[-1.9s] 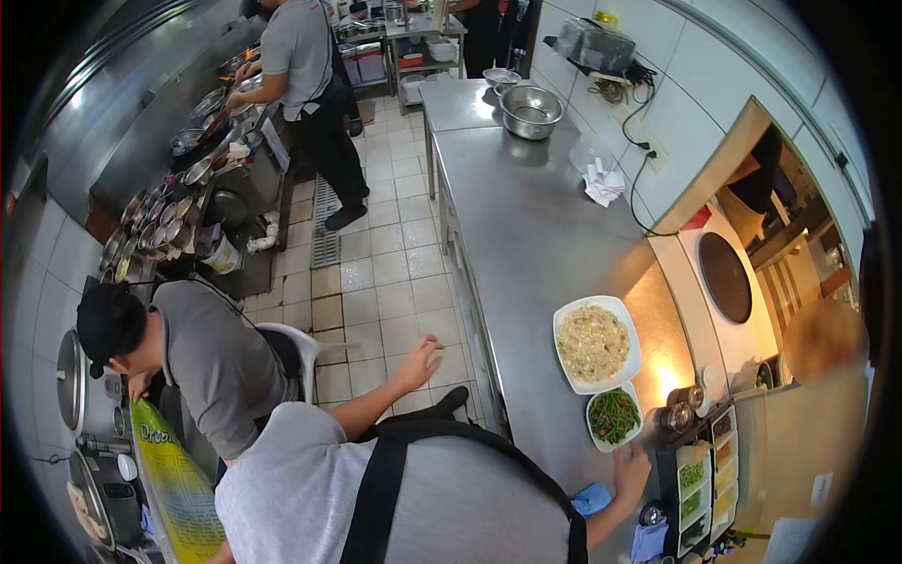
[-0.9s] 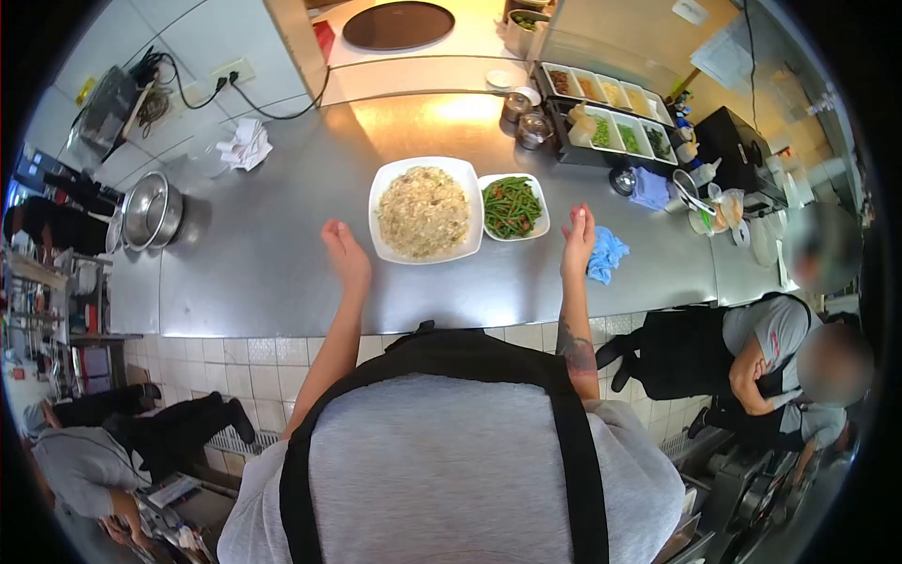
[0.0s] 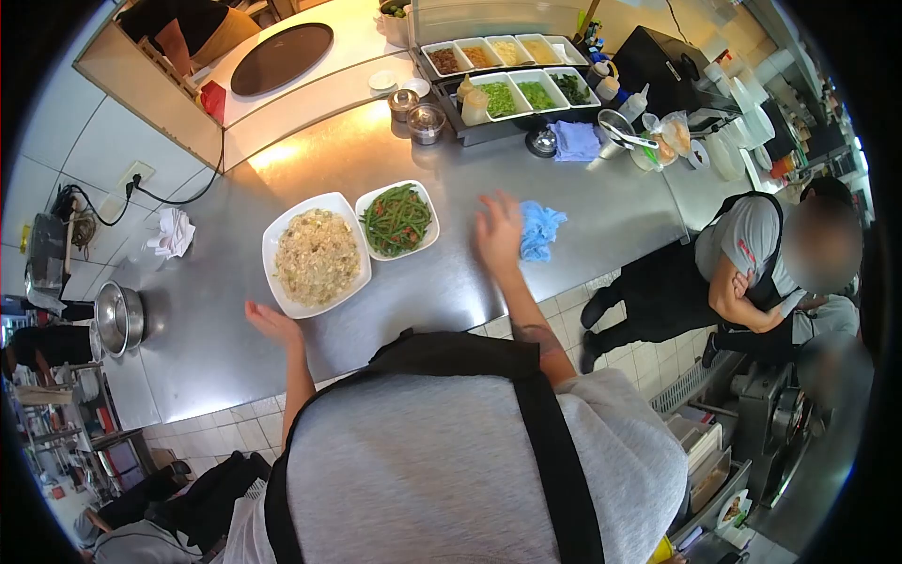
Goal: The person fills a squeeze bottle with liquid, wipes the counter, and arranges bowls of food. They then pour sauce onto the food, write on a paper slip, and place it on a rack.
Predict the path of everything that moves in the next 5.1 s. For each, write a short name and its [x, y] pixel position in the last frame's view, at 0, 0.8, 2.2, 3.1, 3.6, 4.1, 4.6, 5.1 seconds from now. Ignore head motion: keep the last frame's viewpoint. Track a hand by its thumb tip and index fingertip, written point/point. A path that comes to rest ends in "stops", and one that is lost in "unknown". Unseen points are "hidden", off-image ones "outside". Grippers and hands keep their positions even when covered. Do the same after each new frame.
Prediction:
light blue cloth: [540, 230] [488, 146] [609, 248] [517, 247] [575, 224] stops
left hand: [262, 304]/[250, 301] [297, 317]/[280, 316] [294, 315]/[278, 318] [298, 319]/[282, 317] stops
right hand: [479, 219]/[488, 195] [475, 153]/[478, 141] [605, 250]/[609, 242] [518, 240]/[508, 241] [561, 259]/[570, 229] [545, 255]/[542, 231] [532, 219]/[537, 194] [485, 229]/[489, 230]

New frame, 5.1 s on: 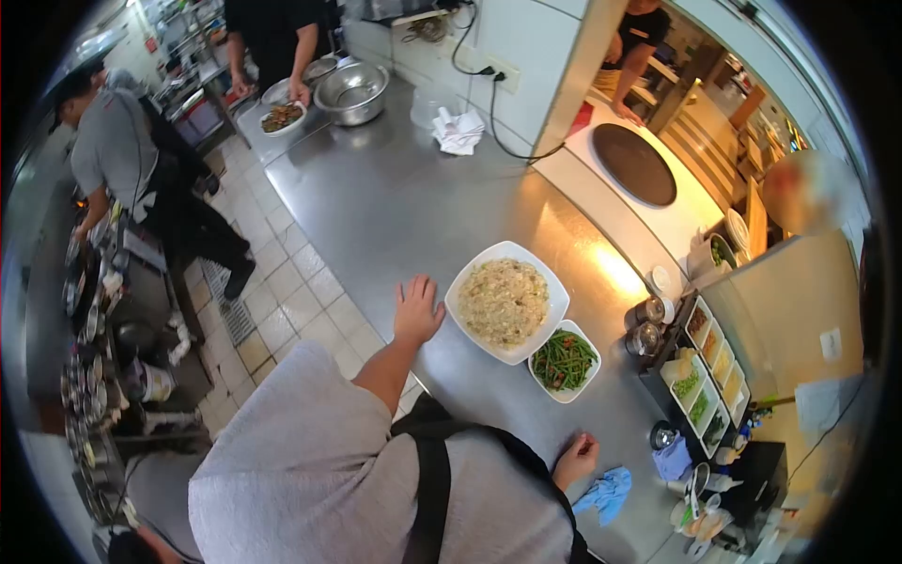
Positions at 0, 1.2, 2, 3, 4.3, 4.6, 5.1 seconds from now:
white bowl of braised meat: [282, 117] [391, 158] [423, 207] [633, 472] [626, 456] [615, 454] [609, 449]
light blue cloth: [605, 493] [605, 493] [605, 493] [590, 501] [625, 477] [629, 473] [608, 490]
left hand: [440, 306]/[433, 283] [385, 205]/[387, 201] [392, 223]/[394, 221] [577, 445]/[589, 435] [607, 422]/[613, 428] [615, 421]/[618, 428] [599, 404]/[601, 391]
right hand: [585, 435]/[584, 438] [557, 415]/[553, 426] [617, 460]/[620, 465] [619, 491]/[617, 489] [632, 453]/[632, 449] [636, 444]/[637, 440] [620, 465]/[618, 464]

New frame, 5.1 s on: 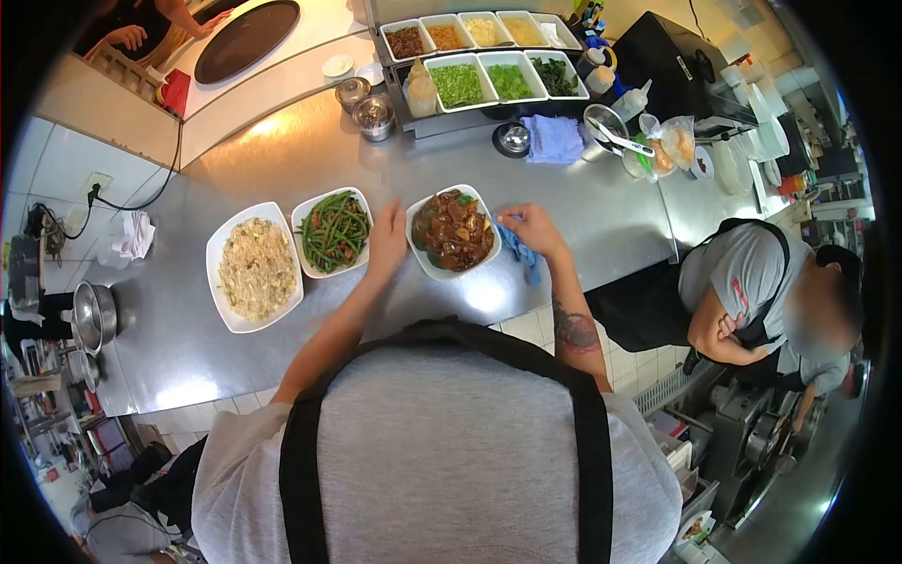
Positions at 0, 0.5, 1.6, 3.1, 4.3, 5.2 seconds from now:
white bowl of braised meat: [452, 231] [450, 232] [452, 211] stops
light blue cloth: [519, 248] [505, 224] [525, 193] stops
tan seasoning bottle: [420, 90] [420, 90] [420, 90] [498, 222] [421, 94] [421, 94]
left hand: [402, 212]/[395, 199] [414, 255]/[412, 234] [402, 243]/[385, 217] [405, 254]/[404, 264] [419, 266]/[406, 261] [255, 315]/[279, 289]
right hand: [499, 217]/[500, 215] [484, 202]/[486, 198] [458, 124]/[465, 104] [504, 247]/[506, 211] [532, 198]/[545, 191] [386, 293]/[391, 269]

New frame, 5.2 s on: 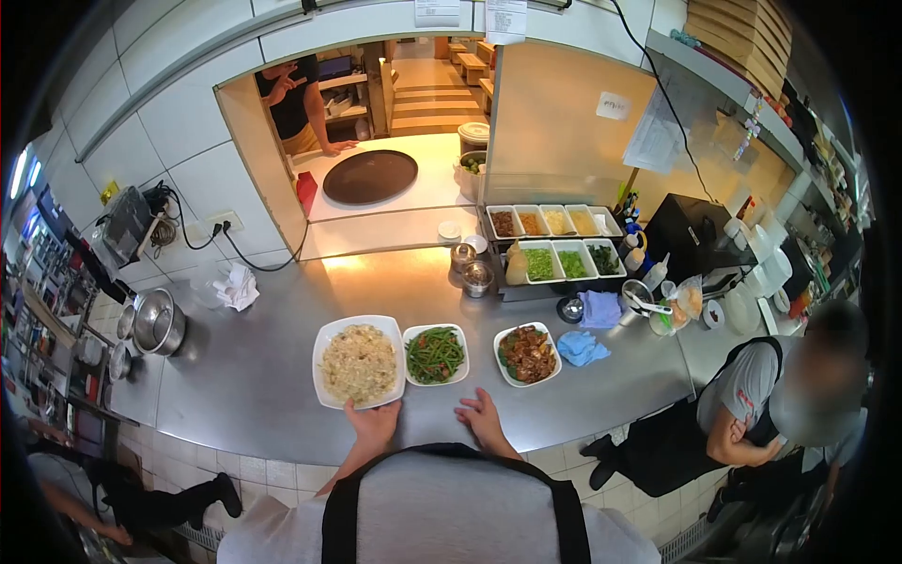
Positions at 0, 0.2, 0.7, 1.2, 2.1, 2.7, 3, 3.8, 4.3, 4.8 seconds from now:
large white plate of fried rice: [358, 362] [354, 354] [331, 291] [329, 269] stops
white bowl of green beans: [435, 354] [430, 346] [395, 275] [391, 244] stops
white bowl of braised meat: [527, 354] [527, 354] [527, 354] [527, 354] [520, 357] [411, 310] [406, 295] [401, 281] stops
left hand: [353, 395]/[377, 385] [336, 377]/[360, 356] [313, 303]/[340, 299] [327, 315]/[331, 320] [351, 351]/[348, 343] [353, 351]/[349, 343] [355, 352]/[350, 342] [351, 358]/[354, 357] [389, 482]/[388, 467] [414, 480]/[420, 468]
right hand: [468, 408]/[474, 391] [438, 377]/[444, 361] [399, 296]/[403, 282] [437, 337]/[440, 332] [526, 384]/[528, 379] [423, 333]/[425, 327] [405, 318]/[418, 314] [535, 424]/[540, 424] [558, 447]/[560, 446] [483, 488]/[482, 475]

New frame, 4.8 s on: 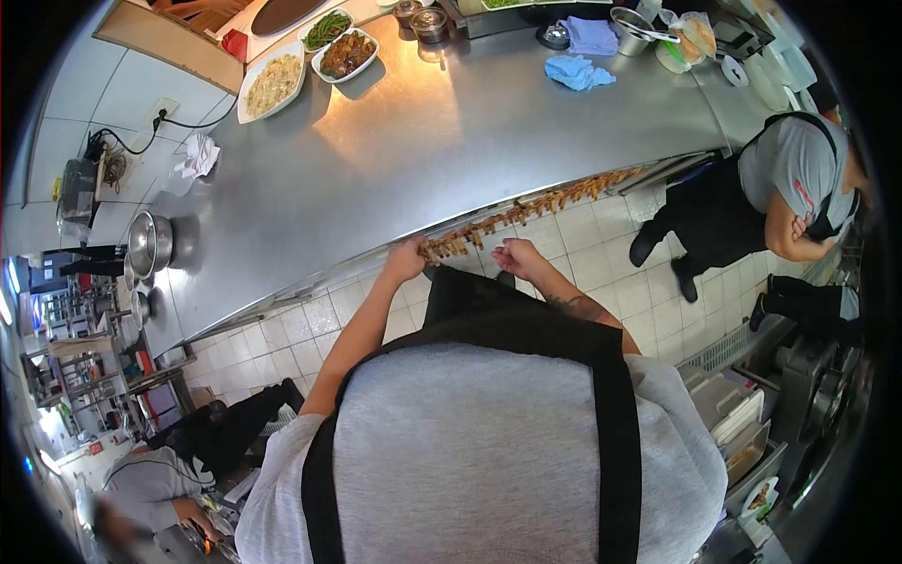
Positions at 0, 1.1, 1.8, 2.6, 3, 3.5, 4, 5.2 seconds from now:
steel utensil drawer: [528, 214] [465, 226] hidden hidden hidden hidden hidden hidden
small brown-handled spoon: hidden [499, 256] [276, 87] [290, 92] stops
white paper order slip: hidden hidden hidden hidden hidden hidden [448, 82] [443, 111]
left hand: [419, 257]/[424, 242] [391, 270]/[394, 261] [269, 285]/[284, 293] [255, 262]/[251, 280] [364, 163]/[360, 163] [384, 152]/[365, 139] [427, 151]/[410, 128] [459, 128]/[446, 116]
right hand: [502, 253]/[500, 240] [505, 263]/[511, 266] [272, 92]/[271, 88] [430, 96]/[439, 112] [452, 73]/[450, 65] unknown

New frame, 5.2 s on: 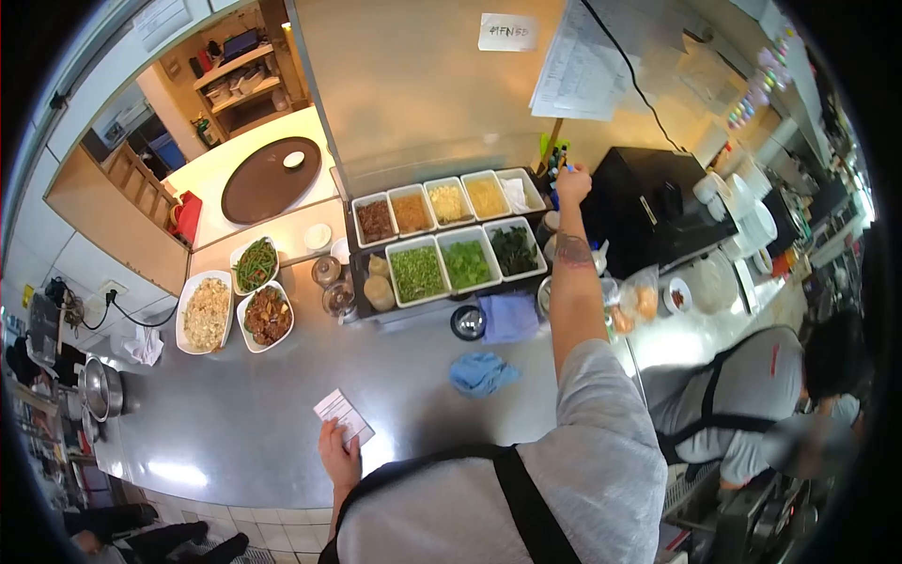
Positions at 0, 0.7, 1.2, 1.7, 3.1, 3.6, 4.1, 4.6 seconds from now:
white paper order slip: [344, 419] [371, 405] [373, 416] stops
yellow pencil: [565, 159] [580, 203] [415, 437] [404, 438] [418, 444] [416, 448] [417, 448] [407, 442]
left hand: [356, 440]/[344, 429] [381, 426]/[363, 406] [376, 439]/[353, 409] [375, 445]/[354, 412] stops
right hand: [565, 168]/[575, 167] [593, 192]/[586, 199] [385, 426]/[392, 431] [379, 421]/[388, 431] [394, 428]/[404, 440] [394, 431]/[402, 443] [393, 431]/[402, 442] [383, 424]/[390, 434]

